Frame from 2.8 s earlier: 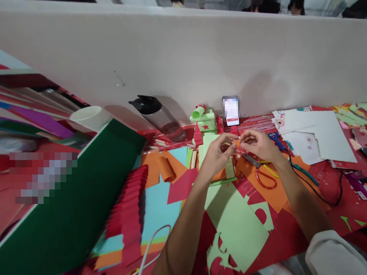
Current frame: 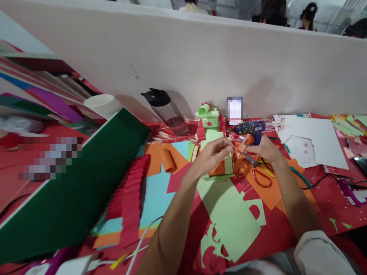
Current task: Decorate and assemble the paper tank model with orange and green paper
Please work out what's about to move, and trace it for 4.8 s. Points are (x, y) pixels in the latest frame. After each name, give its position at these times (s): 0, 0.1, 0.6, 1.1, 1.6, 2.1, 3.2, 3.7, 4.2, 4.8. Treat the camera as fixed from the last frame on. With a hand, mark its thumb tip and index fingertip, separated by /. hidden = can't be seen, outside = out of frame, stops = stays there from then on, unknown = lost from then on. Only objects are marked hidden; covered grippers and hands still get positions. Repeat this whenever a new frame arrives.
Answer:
small orange paper star: (236, 148) (236, 148) (237, 148) (230, 148) (226, 143) (225, 142) (227, 142) stops
blue hot glue gun: (253, 129) (253, 129) (251, 130) (256, 126) (307, 105) (257, 141) (252, 144) (253, 143) (257, 139) (254, 143)
left hand: (235, 147)/(234, 150) (236, 148)/(234, 151) (235, 150)/(234, 153) (227, 149)/(225, 151) (224, 146)/(220, 148) (221, 145)/(219, 147) (224, 146)/(220, 149) stops
right hand: (244, 148)/(245, 147) (244, 148)/(244, 147) (243, 150)/(244, 149) (248, 142)/(250, 141) (294, 130)/(295, 130) (254, 150)/(261, 151) (249, 149)/(258, 149) (248, 150)/(260, 149) (252, 145)/(266, 146) (250, 149)/(260, 149)

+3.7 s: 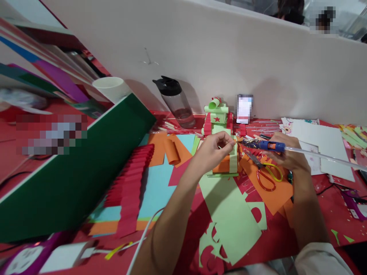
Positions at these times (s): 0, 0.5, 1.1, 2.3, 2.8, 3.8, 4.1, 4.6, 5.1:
left hand: (235, 146)/(232, 148) (234, 145)/(232, 148) (233, 145)/(231, 148) (235, 148)/(233, 149) (235, 147)/(233, 149) (232, 144)/(228, 146) (232, 143)/(228, 146) (232, 143)/(227, 146) (230, 141)/(226, 144)
right hand: (260, 152)/(271, 152) (264, 147)/(277, 150) (261, 151)/(270, 152) (263, 146)/(271, 150) (263, 145)/(273, 150) (262, 146)/(274, 149) (263, 145)/(275, 149) (264, 144)/(274, 148) (271, 154)/(270, 154)

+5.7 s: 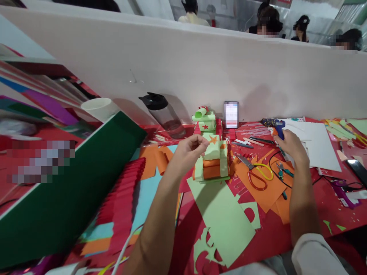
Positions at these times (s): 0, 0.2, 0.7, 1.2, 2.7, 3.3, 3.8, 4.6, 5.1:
small orange paper star: (214, 140) (213, 141) (208, 163) (210, 171) (201, 174) (203, 176) (193, 173) (196, 172) (202, 167)
blue hot glue gun: (276, 125) (265, 136) (259, 142) (262, 141) stops
left hand: (209, 144)/(206, 147) (210, 145)/(205, 148) (204, 166)/(201, 170) (199, 171)/(197, 175) (193, 174)/(193, 181) (196, 175)/(195, 181) (191, 173)/(189, 179) (190, 171)/(189, 175) (196, 166)/(196, 171)
right hand: (274, 135)/(277, 138) (266, 144)/(271, 146) (264, 150)/(267, 145) (233, 149)/(224, 138) (236, 151)/(236, 152) (224, 147)/(221, 141) (226, 145)/(227, 140) (229, 147)/(224, 138) (228, 147)/(225, 139)

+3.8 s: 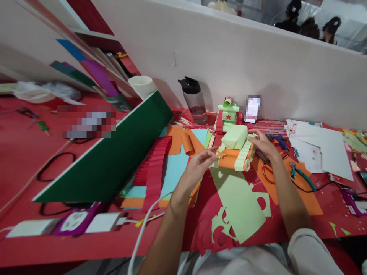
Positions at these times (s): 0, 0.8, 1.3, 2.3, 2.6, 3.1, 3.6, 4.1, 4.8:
small orange paper star: (221, 156) (222, 155) (227, 153) hidden hidden (244, 138) stops
green and orange paper tank: (236, 148) (237, 150) (239, 149) (239, 150) (239, 149) (242, 148) stops
left hand: (219, 155)/(215, 161) (215, 155)/(214, 158) (220, 151)/(219, 155) (227, 149)/(227, 153) (228, 149)/(228, 153) (222, 143)/(221, 138) (247, 142)/(246, 132) (246, 138)/(243, 132) (246, 130)/(242, 135)

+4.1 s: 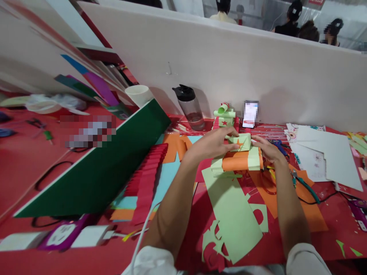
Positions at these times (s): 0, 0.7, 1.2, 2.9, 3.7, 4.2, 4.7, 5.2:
green and orange paper tank: (240, 154) (238, 155) (235, 156) (236, 140) (227, 148) (227, 151) (224, 153) (227, 156)
left hand: (240, 146)/(238, 139) (240, 138)/(237, 143) (241, 145)/(238, 141) (225, 140)/(227, 131) (214, 141)/(214, 135) (216, 157)/(210, 154) (205, 146)/(201, 148) (195, 146)/(190, 140)
right hand: (250, 143)/(248, 138) (248, 145)/(246, 140) (247, 145)/(245, 140) (253, 133)/(252, 125) (243, 145)/(243, 139) (240, 143)/(242, 137) (238, 144)/(239, 137) (244, 140)/(244, 136)

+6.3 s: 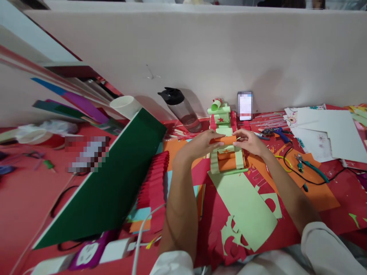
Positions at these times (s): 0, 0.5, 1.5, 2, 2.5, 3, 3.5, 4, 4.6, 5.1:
orange paper tube: (227, 141) (236, 135) (268, 151) (275, 145) (282, 149) (267, 152) (259, 163) (246, 178) (241, 183) (239, 183)
light green paper sheet with cutouts: (244, 209) (244, 209) (251, 212) (260, 204) (266, 205) (269, 196) (266, 190) stops
green pen: (234, 172) (234, 172) hidden hidden hidden hidden (237, 168) (240, 168) (236, 165) (244, 159)
left hand: (226, 143)/(226, 139) (239, 142)/(232, 140) (250, 196)/(252, 182) (254, 183)/(245, 179) (271, 184)/(258, 183) (275, 179)/(273, 169) (229, 179)/(238, 172) (224, 179)/(232, 174) (226, 174)/(226, 175) (233, 166)/(235, 165)
right hand: (233, 144)/(232, 137) (234, 138)/(235, 131) (272, 149)/(274, 145) (279, 144)/(279, 140) (289, 151)/(285, 143) (275, 148)/(274, 145) (263, 159)/(265, 155) (246, 184)/(239, 170) (239, 190)/(231, 177) (249, 169)/(245, 156)

